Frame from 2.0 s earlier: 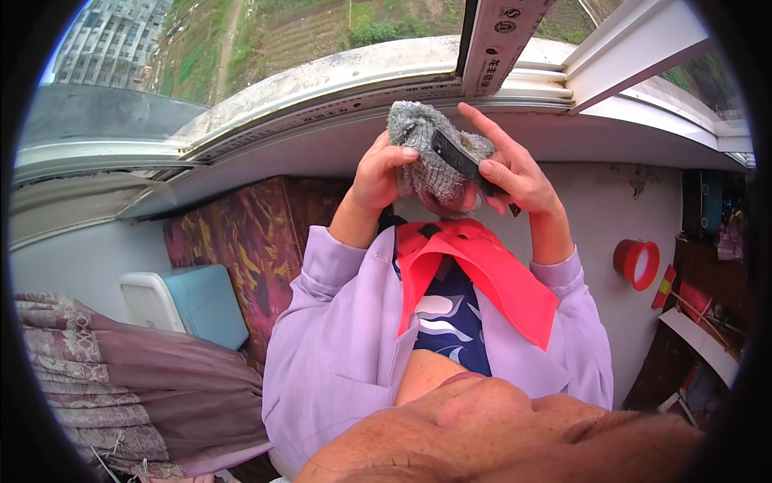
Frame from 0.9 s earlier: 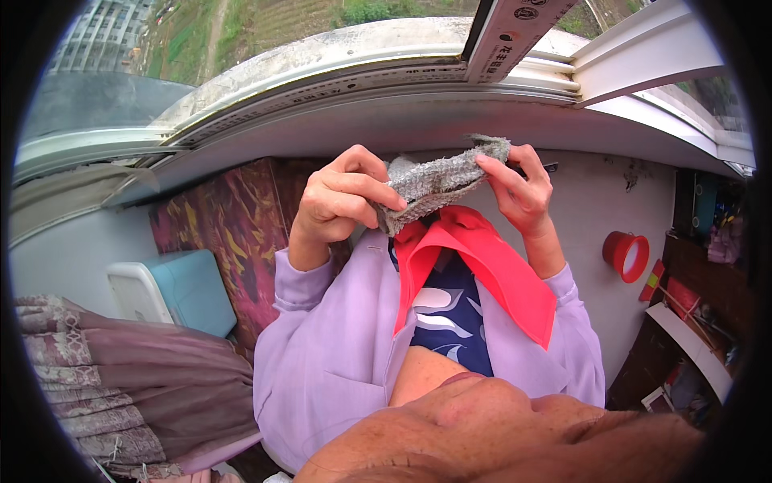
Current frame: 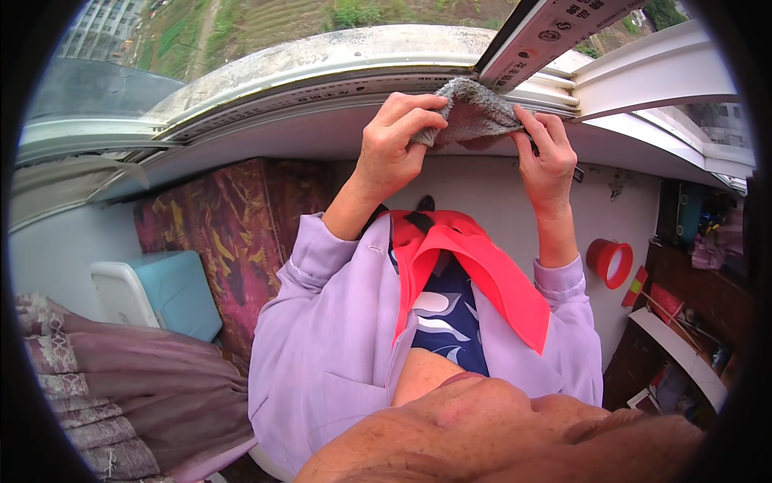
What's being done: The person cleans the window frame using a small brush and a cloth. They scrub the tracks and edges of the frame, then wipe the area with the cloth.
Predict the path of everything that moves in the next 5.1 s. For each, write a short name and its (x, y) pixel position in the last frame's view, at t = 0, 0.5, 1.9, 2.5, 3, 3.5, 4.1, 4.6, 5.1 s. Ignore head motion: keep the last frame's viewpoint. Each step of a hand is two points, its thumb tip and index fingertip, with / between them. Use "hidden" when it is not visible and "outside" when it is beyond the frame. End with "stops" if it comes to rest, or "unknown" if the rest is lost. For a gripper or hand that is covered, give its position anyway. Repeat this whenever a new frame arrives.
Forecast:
gray knitted cloth: (468, 111) (417, 101) (433, 104) (434, 103) (434, 103) (469, 102) (458, 97) (401, 105) (384, 104)
small black brush: (533, 145) (508, 109) (532, 121) (531, 123) (527, 124) (543, 137) (530, 130) (503, 118) (479, 113)
left hand: (414, 134)/(441, 120) (362, 112)/(373, 75) (355, 113)/(366, 74) (359, 116)/(368, 73) (363, 120)/(372, 75) (402, 126)/(417, 93) (409, 136)/(425, 110) (325, 120)/(322, 79) (324, 120)/(322, 81)
right hand: (516, 130)/(518, 107) (485, 113)/(477, 89) (513, 131)/(500, 100) (516, 132)/(499, 100) (511, 132)/(494, 99) (530, 136)/(522, 110) (517, 137)/(507, 108) (493, 127)/(472, 96) (468, 126)/(446, 96)

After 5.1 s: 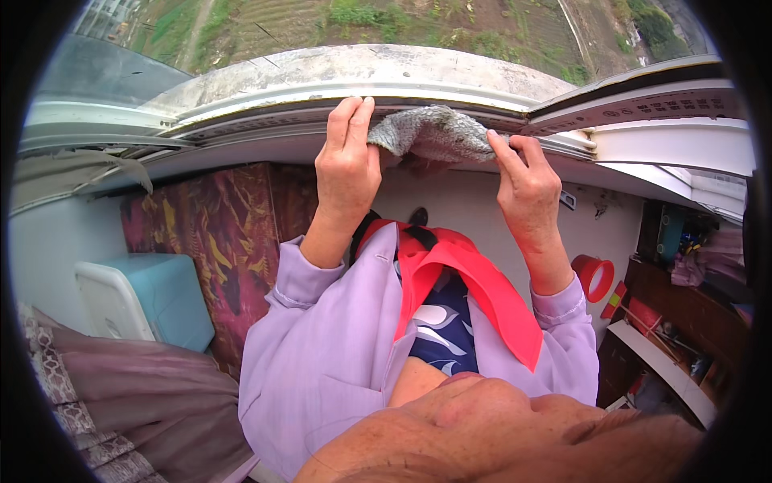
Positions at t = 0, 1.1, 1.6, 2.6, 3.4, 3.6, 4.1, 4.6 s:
gray knitted cloth: (432, 133) (399, 126) (407, 133) (433, 136) (338, 134) (404, 137) (331, 130) (480, 144)
small black brush: (519, 155) (482, 148) (490, 144) hidden (404, 129) (491, 146) (392, 125) (544, 172)
left hand: (364, 138)/(373, 99) (349, 143)/(341, 100) (234, 132)/(219, 116) (272, 135)/(264, 114) stops
right hand: (505, 163)/(493, 135) (464, 153)/(455, 129) (483, 156)/(469, 130) (501, 158)/(488, 132) (413, 144)/(391, 123) (482, 156)/(468, 131) (394, 141)/(368, 120) (540, 170)/(532, 146)

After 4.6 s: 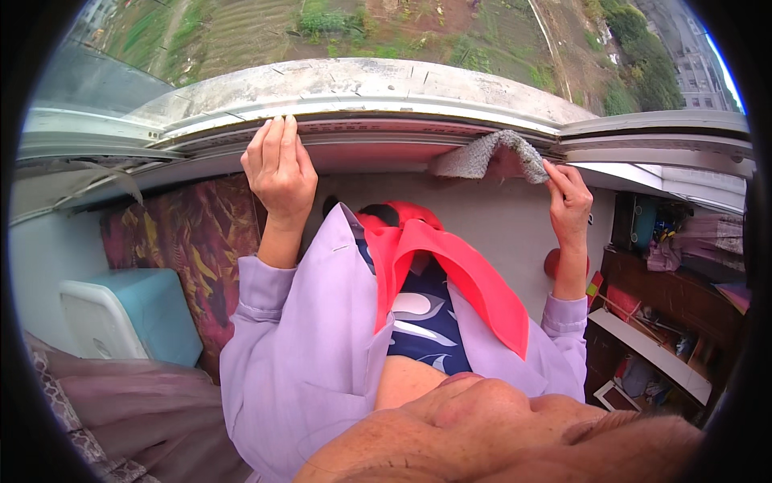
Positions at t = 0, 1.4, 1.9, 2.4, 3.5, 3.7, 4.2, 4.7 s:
gray knitted cloth: (497, 155) (395, 144) (344, 146) (399, 147) (338, 146) (338, 148) (317, 147) (318, 145)
small black brush: (555, 181) (468, 153) (425, 144) (465, 147) (408, 141) (407, 146) (369, 144) (380, 141)
left hand: (293, 135)/(293, 115) (258, 141)/(262, 122) (257, 140)/(261, 121) (261, 139)/(263, 121) (265, 144)/(267, 123) (266, 145)/(267, 124) (268, 145)/(270, 124) (260, 143)/(266, 121)
right hand: (550, 180)/(546, 159) (460, 162)/(444, 139) (425, 160)/(403, 136) (463, 158)/(444, 137) (412, 157)/(382, 134) (409, 162)/(381, 139) (374, 158)/(344, 133) (377, 159)/(349, 134)

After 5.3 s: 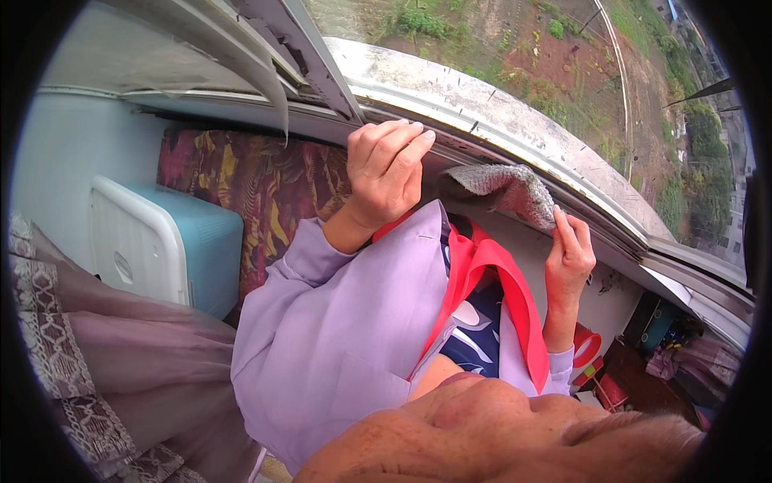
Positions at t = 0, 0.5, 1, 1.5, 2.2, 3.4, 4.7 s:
gray knitted cloth: (509, 191) (503, 187) (504, 188) (505, 188) (429, 150) (385, 139) (338, 116)
small black brush: (567, 227) hidden hidden hidden (492, 166) (465, 163) (388, 123)
sliding window sash with peeling film: (283, 51) (263, 50) (220, 62) stops
left hand: (410, 145)/(425, 134) (339, 99)/(320, 103) (298, 89)/(275, 94) (303, 95)/(256, 88) (303, 97)/(259, 82) (311, 101)/(263, 82) (308, 103)/(260, 80)
right hand: (556, 229)/(557, 206) (558, 224)/(557, 202) (558, 225)/(557, 202) (557, 225)/(556, 203) (484, 172)/(471, 149) (461, 175)/(440, 143) (387, 142)/(371, 108)

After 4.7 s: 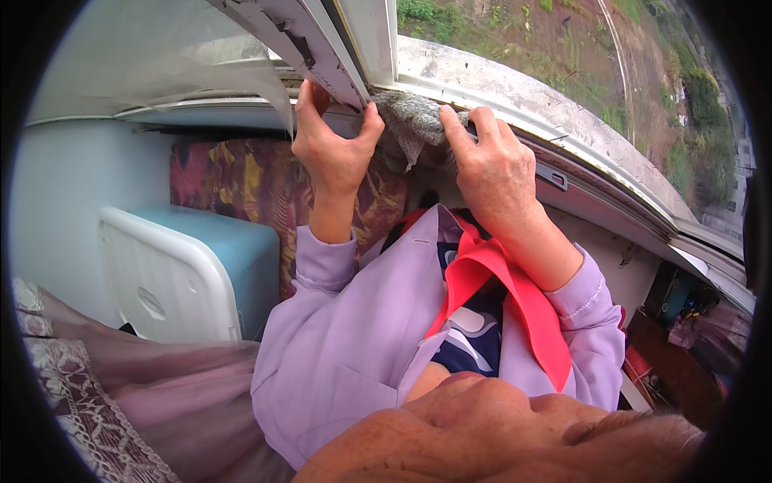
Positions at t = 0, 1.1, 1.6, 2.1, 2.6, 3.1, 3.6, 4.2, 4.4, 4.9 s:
gray knitted cloth: (413, 120) (432, 133) (411, 125) (416, 124) (460, 156) (449, 156) (413, 128) (409, 125) (424, 132) (404, 124)
small black brush: (470, 128) (507, 150) (474, 134) (478, 137) (508, 182) (481, 199) (445, 167) (436, 166) (454, 171) (437, 165)
left hand: (370, 104)/(313, 77) (372, 108)/(308, 80) (371, 108)/(308, 82) (372, 107)/(311, 79) (450, 177)/(427, 140) (427, 146)/(424, 125) (404, 126)/(397, 128) (404, 119)/(400, 130) (417, 122)/(411, 136) (397, 120)/(392, 129)
right hand: (469, 148)/(452, 111) (508, 172)/(481, 137) (471, 156)/(445, 118) (471, 155)/(449, 125) (503, 187)/(500, 157) (468, 213)/(454, 176) (441, 173)/(432, 139) (439, 173)/(431, 137) (452, 178)/(444, 146) (435, 169)/(428, 129)

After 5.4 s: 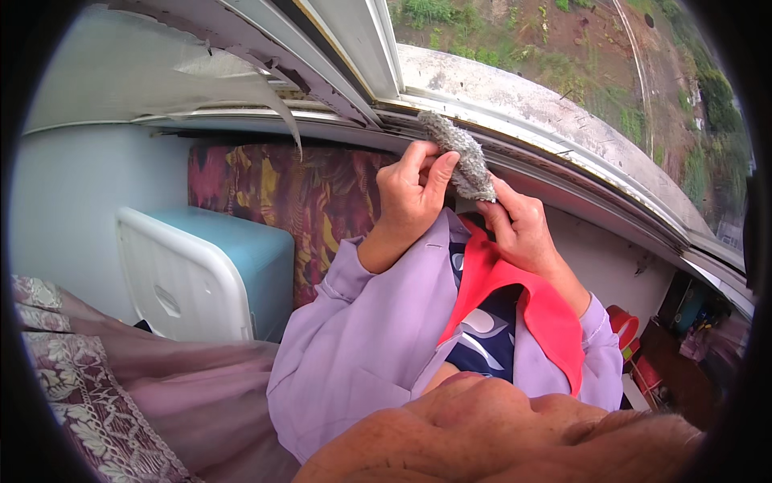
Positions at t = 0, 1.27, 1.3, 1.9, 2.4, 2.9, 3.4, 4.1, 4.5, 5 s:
gray knitted cloth: (462, 155) (407, 139) (406, 140) (409, 140) (409, 140) (451, 150) (594, 223) (467, 153) (454, 146) (590, 201)
small black brush: (490, 204) (442, 172) (442, 172) (447, 170) (447, 170) (495, 189) (598, 273) (511, 192) (494, 185) (617, 252)
left hand: (449, 154)/(440, 153) (357, 116)/(316, 96) (357, 116)/(316, 97) (356, 117)/(317, 101) (353, 116)/(317, 103) (345, 118)/(312, 102) (345, 116)/(314, 101) (344, 112)/(317, 95) (345, 111)/(316, 97) (334, 112)/(311, 100)
right hand: (482, 206)/(474, 168) (438, 181)/(432, 155) (436, 179)/(429, 154) (442, 176)/(433, 154) (441, 175)/(431, 153) (490, 191)/(486, 159) (584, 267)/(595, 241) (508, 203)/(484, 166) (487, 199)/(467, 156) (612, 253)/(609, 221)

